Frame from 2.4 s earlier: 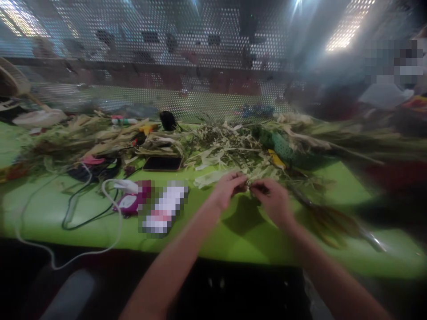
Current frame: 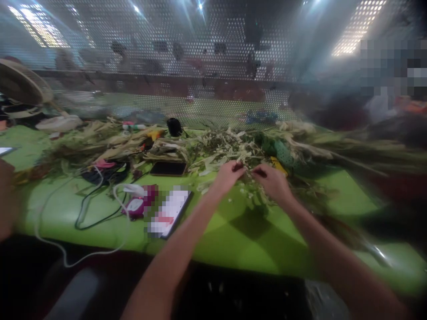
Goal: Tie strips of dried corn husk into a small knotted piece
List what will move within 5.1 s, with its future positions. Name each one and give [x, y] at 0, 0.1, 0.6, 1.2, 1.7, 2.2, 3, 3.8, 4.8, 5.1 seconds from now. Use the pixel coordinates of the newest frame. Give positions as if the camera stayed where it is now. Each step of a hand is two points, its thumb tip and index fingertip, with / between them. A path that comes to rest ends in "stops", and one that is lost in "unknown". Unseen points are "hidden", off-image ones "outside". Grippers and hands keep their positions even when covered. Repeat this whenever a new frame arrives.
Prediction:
thin knotted corn husk strip: [248, 170] [248, 171] [249, 178] stops
left hand: [248, 170]/[243, 171] [247, 171]/[243, 173] [247, 176]/[244, 180] [248, 178]/[246, 181] [247, 177]/[248, 178] [245, 179]/[246, 181] [247, 178]/[244, 182] [246, 178]/[247, 178] [248, 180]/[245, 183] [246, 177]/[241, 182]
right hand: [252, 174]/[251, 175] [254, 173]/[254, 174] [253, 180]/[252, 181] [251, 181]/[252, 183] [248, 184]/[250, 186] [251, 181]/[255, 184] [251, 181]/[253, 183] [249, 183]/[252, 186] [253, 178]/[254, 180] [253, 179]/[255, 178]

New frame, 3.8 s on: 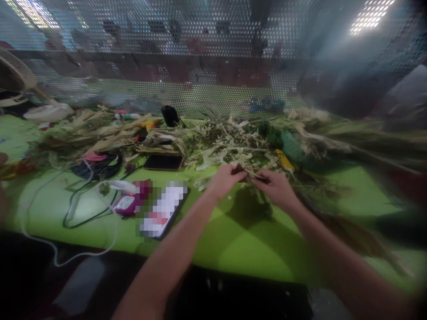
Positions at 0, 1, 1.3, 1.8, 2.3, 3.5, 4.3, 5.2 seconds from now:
left hand: [248, 174]/[249, 174] [250, 176]/[247, 180] [248, 172]/[242, 178] [248, 172]/[244, 177] [248, 174]/[248, 176] [247, 173]/[246, 175] [251, 182]/[251, 187] [256, 180]/[253, 182]
right hand: [251, 179]/[254, 183] [256, 175]/[257, 176] [256, 176]/[258, 175] [256, 176]/[255, 178] [255, 176]/[255, 180] [256, 177]/[256, 174] [258, 174]/[266, 183] [260, 170]/[264, 174]

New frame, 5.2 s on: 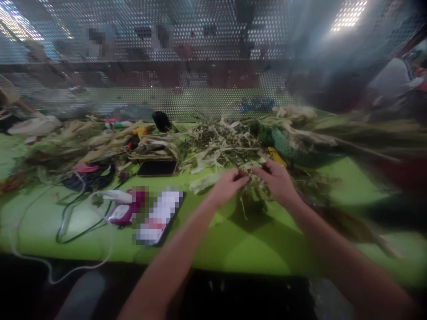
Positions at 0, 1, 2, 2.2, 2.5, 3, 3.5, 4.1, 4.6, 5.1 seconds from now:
thin knotted corn husk strip: [249, 176] [251, 173] [243, 172] [243, 172] [242, 176] [238, 173] [233, 166] [233, 168] [245, 171] hidden
left hand: [249, 178]/[247, 181] [248, 175]/[245, 174] [239, 165]/[239, 169] [241, 167]/[238, 171] [241, 170]/[236, 174] [229, 161]/[230, 167] [226, 157]/[222, 161] [231, 159]/[226, 158] [247, 172]/[241, 170] [227, 151]/[223, 151]
right hand: [252, 169]/[256, 172] [251, 173]/[252, 171] [246, 178]/[245, 179] [245, 177]/[246, 179] [247, 181]/[244, 184] [245, 179]/[244, 175] [243, 182]/[247, 183] [245, 176]/[244, 169] [246, 177]/[247, 181] [245, 184]/[241, 181]

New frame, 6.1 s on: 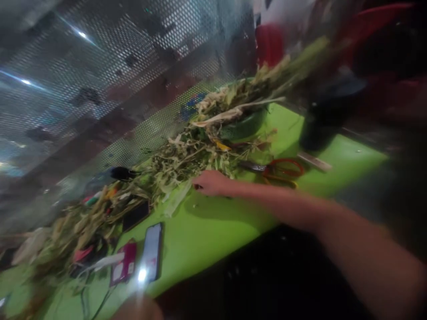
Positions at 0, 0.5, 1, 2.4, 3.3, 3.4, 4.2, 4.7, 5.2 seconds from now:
wide pale corn husk strips: [177, 198] [177, 198] [177, 198] [189, 174] [190, 175] [190, 175] [191, 171] [191, 169] [190, 167]
right hand: [201, 188]/[198, 189] [201, 185]/[199, 187] [202, 184]/[201, 185] [187, 184]/[193, 179] [194, 187]/[198, 185] [194, 187]/[198, 185] unknown

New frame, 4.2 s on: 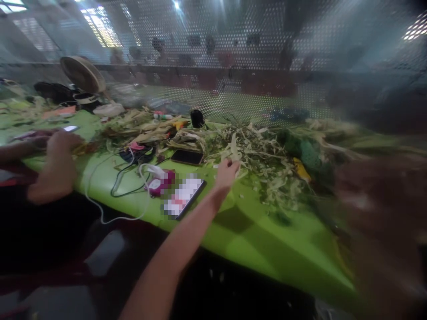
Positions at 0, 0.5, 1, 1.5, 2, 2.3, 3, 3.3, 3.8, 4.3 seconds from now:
wide pale corn husk strips: [275, 169] [279, 169] [288, 168] [290, 167] [282, 169] [276, 172] [287, 172] [293, 170] [281, 168] [289, 166]
left hand: [239, 162]/[239, 166] [254, 169]/[259, 165] [228, 162]/[230, 164] [235, 158]/[235, 159] [256, 170]/[252, 164] [266, 180]/[262, 175] [260, 177]/[256, 177] [259, 170]/[256, 167] [265, 176]/[268, 178] [270, 182]/[275, 180]

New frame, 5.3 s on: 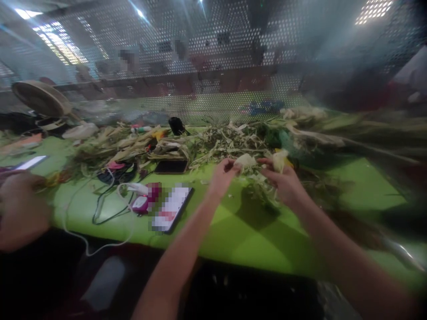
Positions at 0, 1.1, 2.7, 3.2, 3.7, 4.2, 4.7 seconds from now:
wide pale corn husk strips: [259, 164] [260, 165] [287, 164] [308, 159] [262, 171] [254, 181] [260, 173]
left hand: [241, 165]/[239, 166] [248, 172]/[245, 173] [221, 165]/[223, 167] [209, 175]/[209, 169] [252, 176]/[254, 165] [227, 157]/[238, 163] [253, 171]/[261, 166]
right hand: [259, 170]/[260, 163] [258, 170]/[260, 170] [272, 172]/[273, 171] [288, 164]/[284, 159] [254, 178]/[255, 182] [248, 179]/[246, 187] [246, 187]/[251, 182]

